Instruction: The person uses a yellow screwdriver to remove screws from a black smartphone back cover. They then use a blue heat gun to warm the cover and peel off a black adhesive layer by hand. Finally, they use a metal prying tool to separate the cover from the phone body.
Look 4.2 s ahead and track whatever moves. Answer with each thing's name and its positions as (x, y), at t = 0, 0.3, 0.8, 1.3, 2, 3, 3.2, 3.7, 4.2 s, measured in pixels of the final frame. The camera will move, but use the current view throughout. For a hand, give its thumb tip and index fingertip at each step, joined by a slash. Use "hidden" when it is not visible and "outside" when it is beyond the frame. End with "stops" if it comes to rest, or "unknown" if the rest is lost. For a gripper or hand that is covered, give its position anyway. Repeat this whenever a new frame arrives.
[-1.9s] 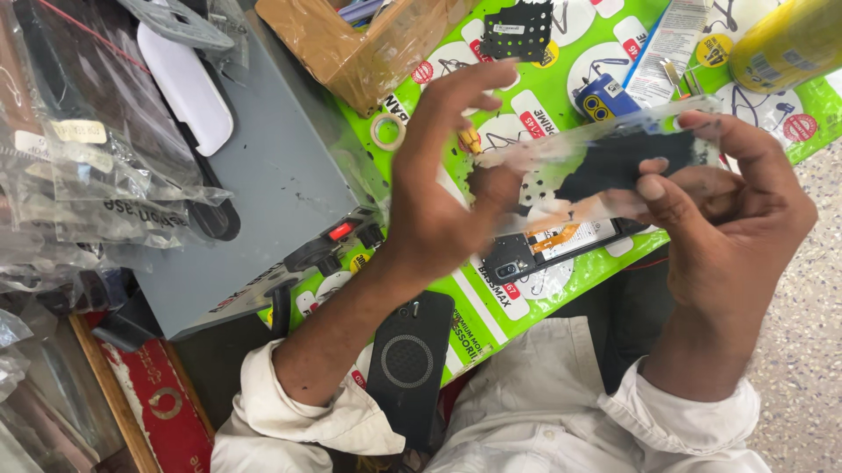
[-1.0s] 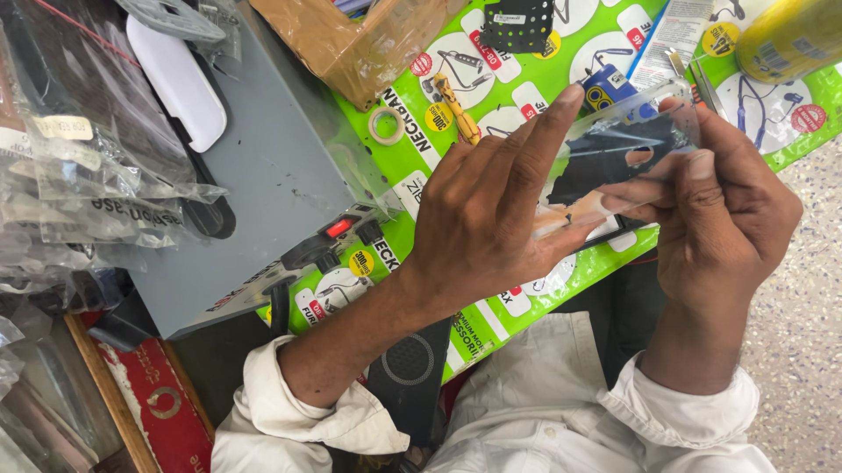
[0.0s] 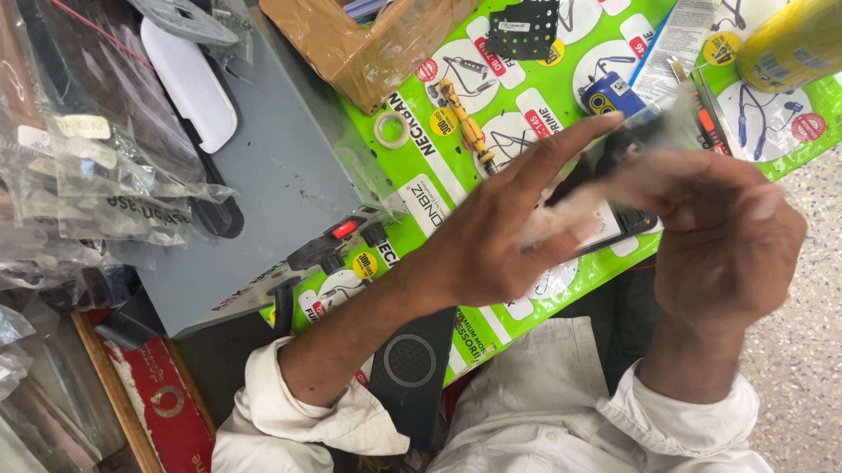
clear phone back cover with black adhesive: (608, 168) (588, 209) (565, 223) (571, 225) (595, 219) (597, 211) (590, 213) (584, 219) (577, 224)
left hand: (598, 238)/(589, 121) (559, 227)/(622, 206) (517, 160)/(625, 179) (541, 183)/(606, 222) (588, 208)/(639, 186) (582, 200)/(573, 257) (574, 195)/(593, 239) (572, 192)/(611, 207) (565, 189)/(609, 192)
right hand: (750, 193)/(688, 153) (648, 190)/(670, 169) (629, 189)/(650, 157) (595, 199)/(622, 179) (629, 192)/(630, 178) (630, 199)/(614, 192) (625, 202)/(612, 195) (620, 202)/(614, 187) (619, 202)/(609, 183)

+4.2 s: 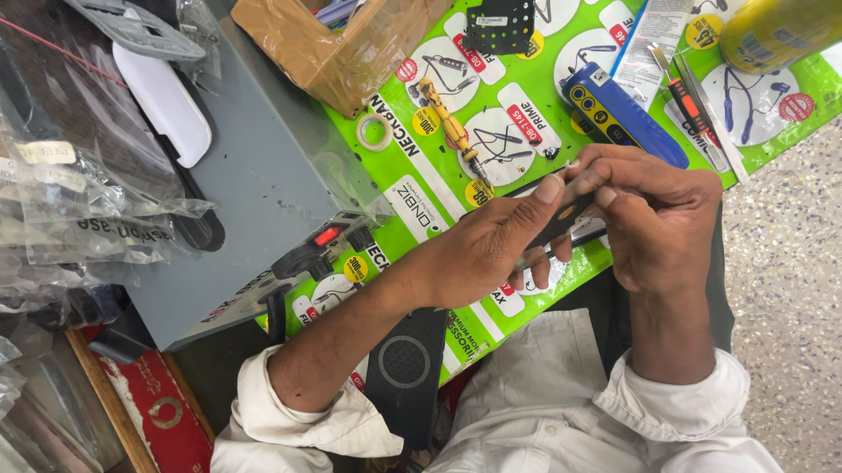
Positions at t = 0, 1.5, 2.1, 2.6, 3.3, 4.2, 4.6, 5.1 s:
clear phone back cover with black adhesive: (560, 219) (552, 220) (555, 220) (538, 221) (570, 222) stops
yellow screwdriver: (455, 130) outside (667, 249) (604, 241) (485, 116) stops
metal prying tool with orange and black grip: (687, 102) (687, 102) (687, 102) (687, 102) (681, 94) (678, 279) (655, 288) (646, 296)
left hand: (542, 186)/(593, 185) (541, 186)/(516, 157) (542, 194)/(531, 165) (496, 262)/(517, 165) (500, 262)/(496, 183) (527, 268)/(556, 200) (523, 272)/(548, 212) (533, 272)/(551, 206)
right hand: (603, 195)/(591, 176) outside (602, 216)/(617, 207) (552, 217)/(564, 206) (676, 112)/(697, 95) (626, 266)/(652, 263) (605, 270)/(635, 267) (603, 276)/(630, 279)

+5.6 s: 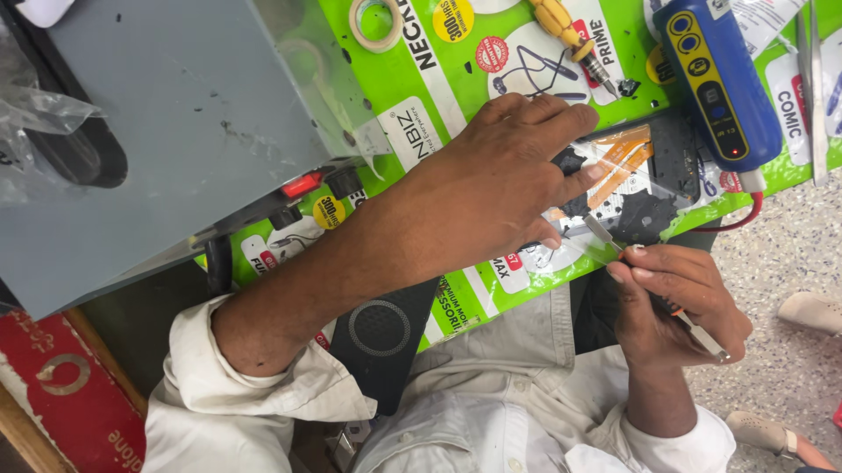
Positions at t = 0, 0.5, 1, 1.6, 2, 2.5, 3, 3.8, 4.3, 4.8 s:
metal prying tool with orange and black grip: (660, 293) (651, 307) (646, 310) (646, 313) (627, 305) (624, 318) (616, 315) (614, 316) (618, 302) (611, 303)
left hand: (549, 248)/(588, 174) (550, 245)/(600, 163) (551, 249)/(595, 170) (551, 251)/(595, 174) (550, 252)/(589, 183) (569, 257)/(554, 203) (558, 244)/(548, 217) (561, 246)/(552, 223) (553, 254)/(543, 215) (555, 259)/(562, 173)
right hand: (613, 257)/(645, 268) (609, 260)/(640, 274) (607, 262)/(636, 277) (605, 262)/(631, 276) (594, 259)/(619, 277) (594, 271)/(618, 288) (592, 262)/(613, 284) (591, 264)/(611, 287) (589, 259)/(619, 276) (583, 263)/(604, 258)

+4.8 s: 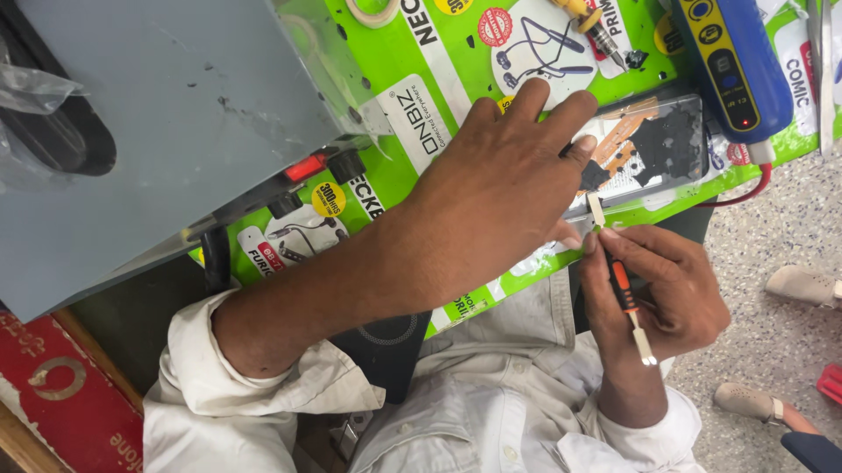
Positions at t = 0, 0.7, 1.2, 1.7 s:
metal prying tool with orange and black grip: (621, 281) (610, 281) stops
left hand: (564, 239)/(569, 150) (552, 200)/(549, 179) (549, 212)/(545, 193) (551, 208)/(554, 188)
right hand: (591, 242)/(612, 236) (578, 235)/(599, 246) stops

